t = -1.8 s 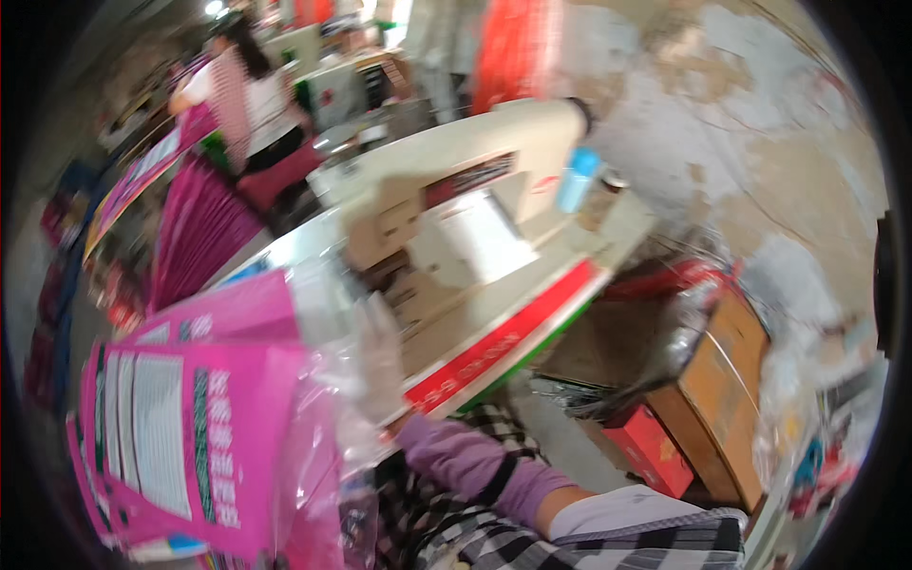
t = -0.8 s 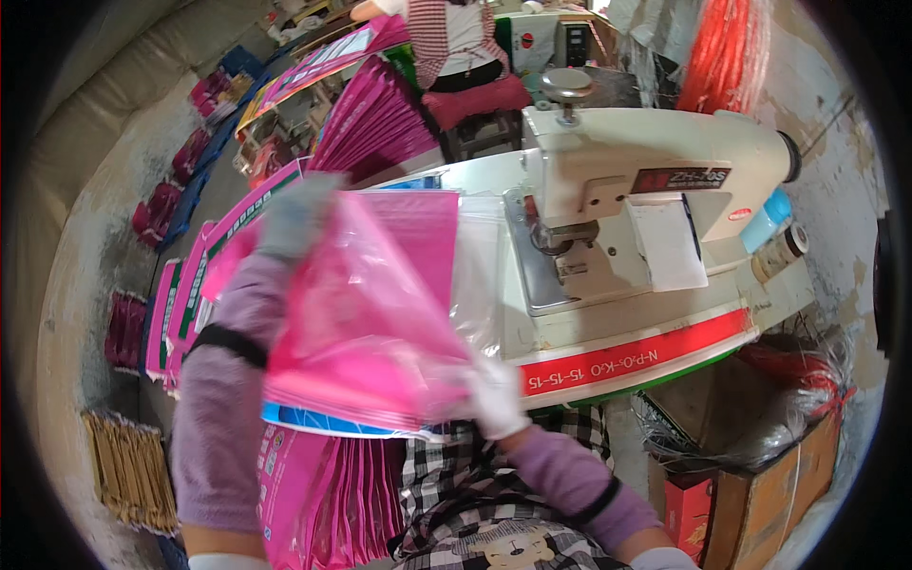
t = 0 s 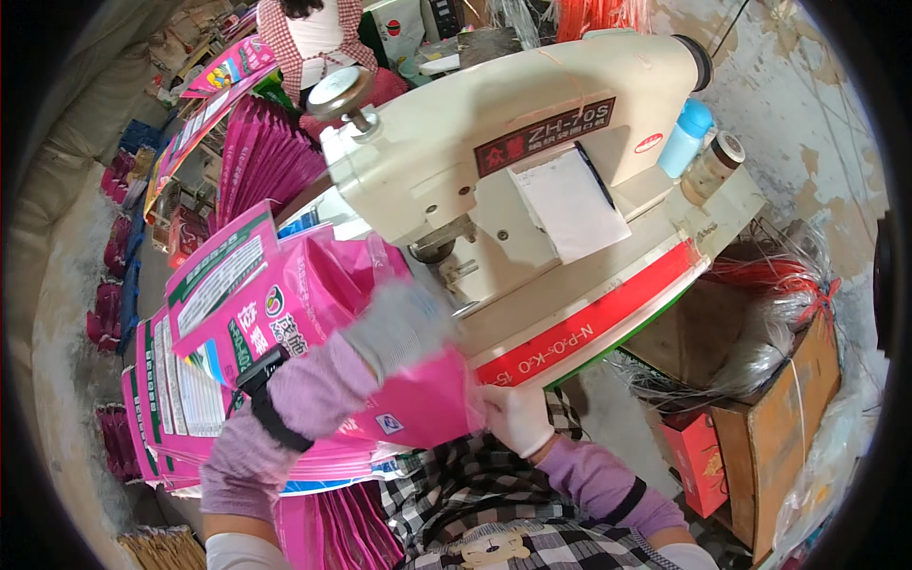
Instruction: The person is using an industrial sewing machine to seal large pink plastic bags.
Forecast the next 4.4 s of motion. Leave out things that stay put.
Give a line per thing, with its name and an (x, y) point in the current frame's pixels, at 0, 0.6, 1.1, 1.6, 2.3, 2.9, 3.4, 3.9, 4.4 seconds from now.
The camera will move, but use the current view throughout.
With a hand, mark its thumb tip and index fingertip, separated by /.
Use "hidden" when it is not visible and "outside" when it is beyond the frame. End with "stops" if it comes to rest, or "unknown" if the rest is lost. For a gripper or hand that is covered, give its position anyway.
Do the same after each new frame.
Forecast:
pink printed plastic bag: (321, 302) (334, 348) (336, 361) (341, 360) (324, 307) (308, 324) (319, 338) (325, 350) (335, 312)
left hand: (436, 335)/(422, 329) (373, 257)/(365, 222) (374, 258)/(383, 247) (381, 277)/(393, 270) (466, 409)/(467, 386) (418, 458)/(404, 454) (448, 407)/(450, 405) (450, 487)/(433, 461) (384, 461)/(380, 456)
right hand: (486, 401)/(484, 401) (484, 413)/(482, 415) (517, 417)/(511, 406) (523, 409)/(513, 394) (495, 399)/(489, 389) (413, 387)/(403, 372) (442, 363)/(439, 337) (449, 406)/(457, 360) (450, 340)/(442, 309)

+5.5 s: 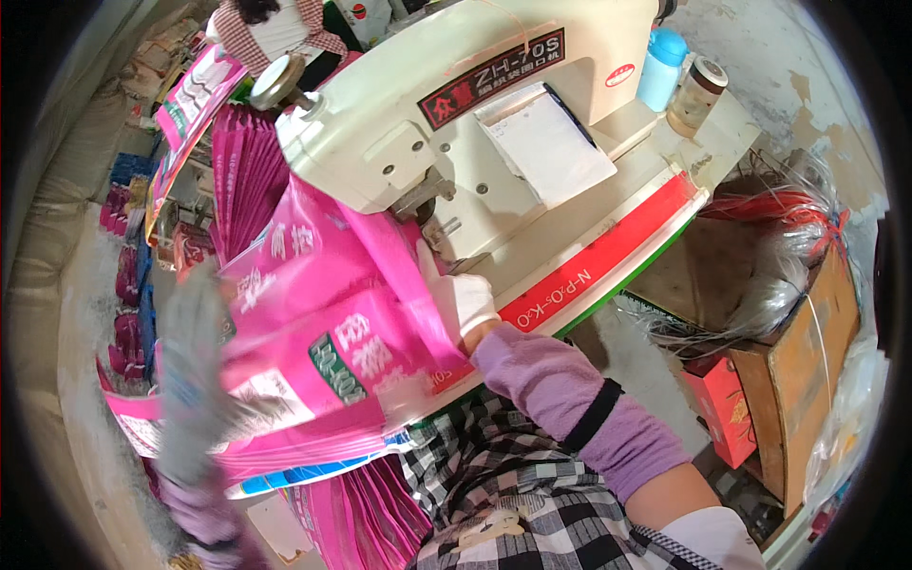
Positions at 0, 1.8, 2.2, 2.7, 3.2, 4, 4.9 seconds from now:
pink printed plastic bag: (306, 328) (270, 318) (237, 397) (245, 534) (325, 521) (336, 530) (336, 530)
pink printed plastic bag: (306, 435) (306, 435) (306, 435) (306, 435) (306, 435) (221, 384) (220, 389)
left hand: (283, 409)/(248, 318) (257, 412)/(254, 387) (276, 480)/(265, 477) outside (409, 566)/(402, 565) (361, 375)/(355, 365) (326, 373)/(325, 360)
right hand: (424, 301)/(422, 253) (398, 384)/(412, 376) (261, 319)/(241, 255) (259, 475)/(259, 475) (357, 448)/(346, 436) (369, 343)/(375, 353) (328, 403)/(331, 391)

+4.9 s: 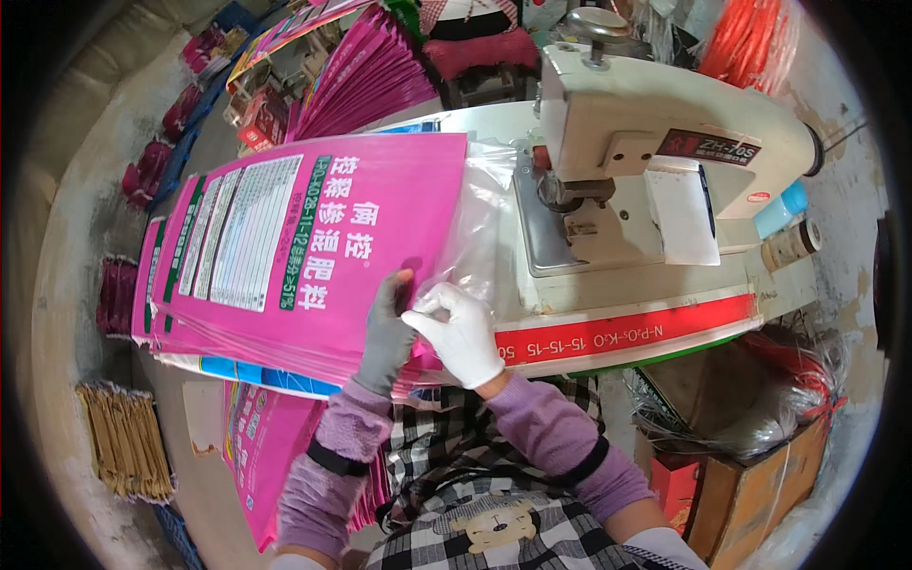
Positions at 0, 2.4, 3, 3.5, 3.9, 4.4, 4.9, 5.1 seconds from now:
pink printed plastic bag: (311, 242) (435, 252) (398, 214) (402, 211) (404, 196) (431, 230) (427, 204) (400, 206)
left hand: (423, 292)/(423, 279) (512, 197)/(518, 199) (504, 359)/(501, 375) (436, 393)/(436, 389) (469, 344)/(477, 337) (506, 420)/(499, 403) (528, 329)/(519, 316) (538, 388)/(528, 370)
right hand: (407, 322)/(415, 311) (568, 388)/(566, 370) (473, 337)/(454, 320) (521, 414)/(526, 366) (463, 311)/(461, 289) (534, 362)/(557, 315) (552, 292)/(556, 246) (538, 254)/(533, 252)

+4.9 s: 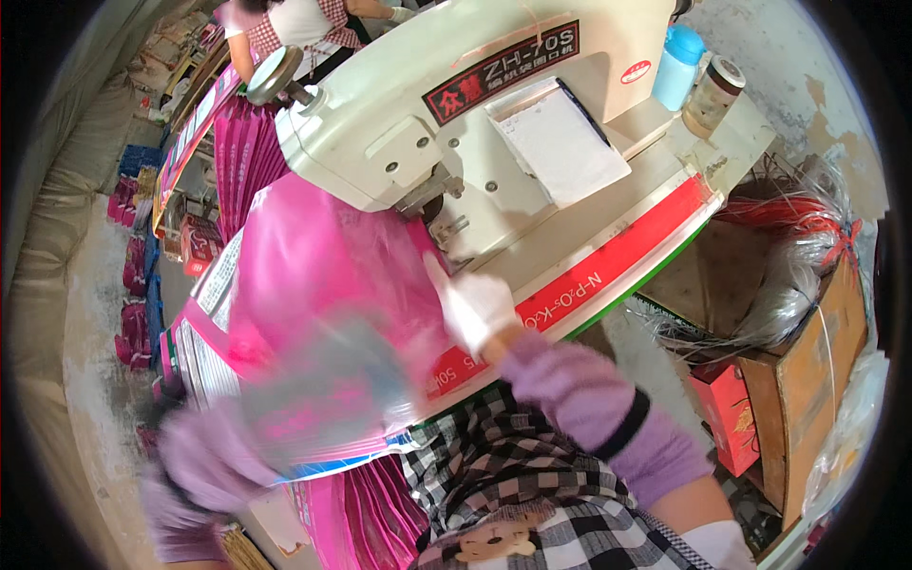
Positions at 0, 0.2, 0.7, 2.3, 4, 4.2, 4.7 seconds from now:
pink printed plastic bag: (321, 278) (292, 301) (298, 250) (244, 309) (313, 522) (283, 530) (283, 530)
left hand: (395, 378)/(387, 368) (460, 410)/(440, 399) (344, 344)/(355, 331) (207, 433)/(187, 401) (397, 564)/outside (379, 420)/(343, 406) (355, 367)/(348, 356)
right hand: (455, 300)/(437, 254) (425, 271)/(426, 268) (459, 326)/(441, 269) (384, 310)/(378, 315) (382, 446)/(373, 431) (398, 488)/(389, 483) (365, 317)/(381, 327)

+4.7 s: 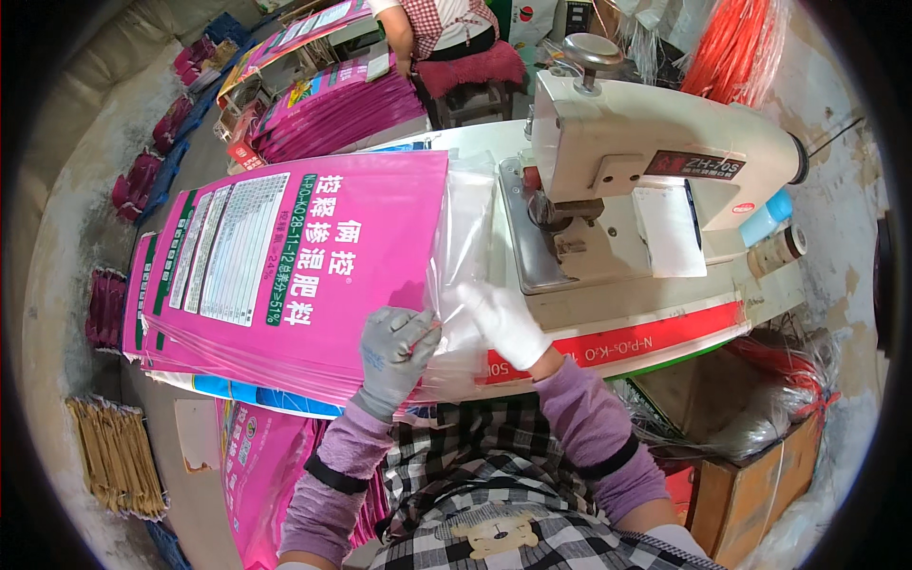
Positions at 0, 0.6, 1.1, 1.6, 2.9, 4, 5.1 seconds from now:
pink printed plastic bag: (302, 264) (294, 266) (286, 261) (270, 312) (373, 274) (448, 230) (498, 285)
left hand: (431, 326)/(433, 312) (387, 314)/(393, 300) (395, 327)/(392, 337) (323, 449)/(319, 438) (441, 185)/(453, 177) (474, 379)/(471, 379) (472, 295)/(480, 273)
right hand: (468, 286)/(465, 302) (481, 327)/(490, 326) (403, 353)/(403, 342) (396, 363)/(401, 357) (527, 367)/(521, 345) (485, 344)/(466, 338) (510, 382)/(528, 331)

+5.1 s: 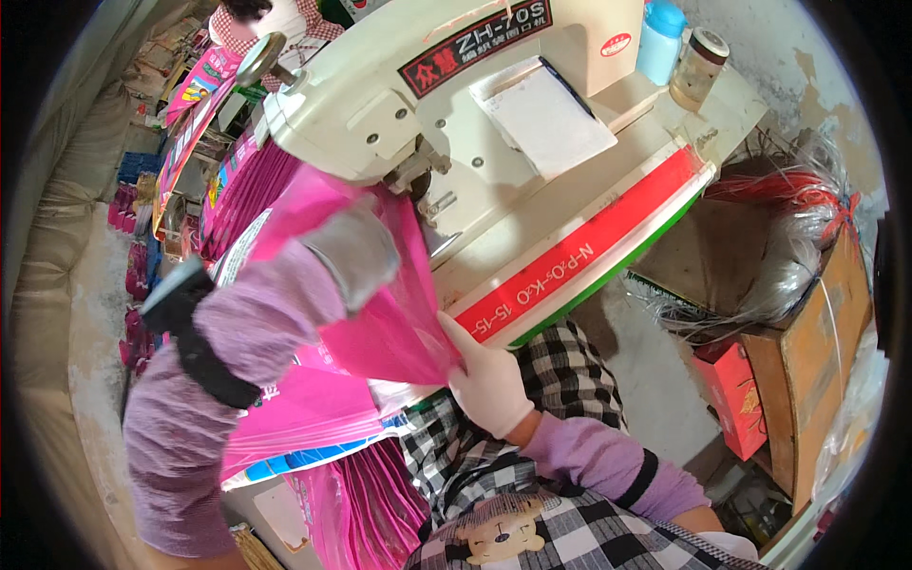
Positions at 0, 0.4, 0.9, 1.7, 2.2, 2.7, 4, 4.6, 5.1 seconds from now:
pink printed plastic bag: (363, 292) (301, 288) (301, 294) (301, 290) (311, 303) (315, 277) (268, 313) (260, 366) (296, 296)
left hand: (366, 306)/(364, 282) (478, 358)/(469, 343) (424, 379)/(419, 363) (474, 380)/(474, 360) (453, 360)/(433, 363) (441, 401)/(429, 380) (384, 357)/(387, 304) (447, 275)/(424, 244) (263, 407)/(261, 379)
right hand: (455, 363)/(447, 307) (416, 264)/(412, 237) (466, 346)/(455, 299) (463, 294)/(463, 248) (473, 312)/(482, 320) (457, 308)/(454, 253) (431, 428)/(446, 419) (464, 407)/(481, 409) (437, 357)/(471, 352)

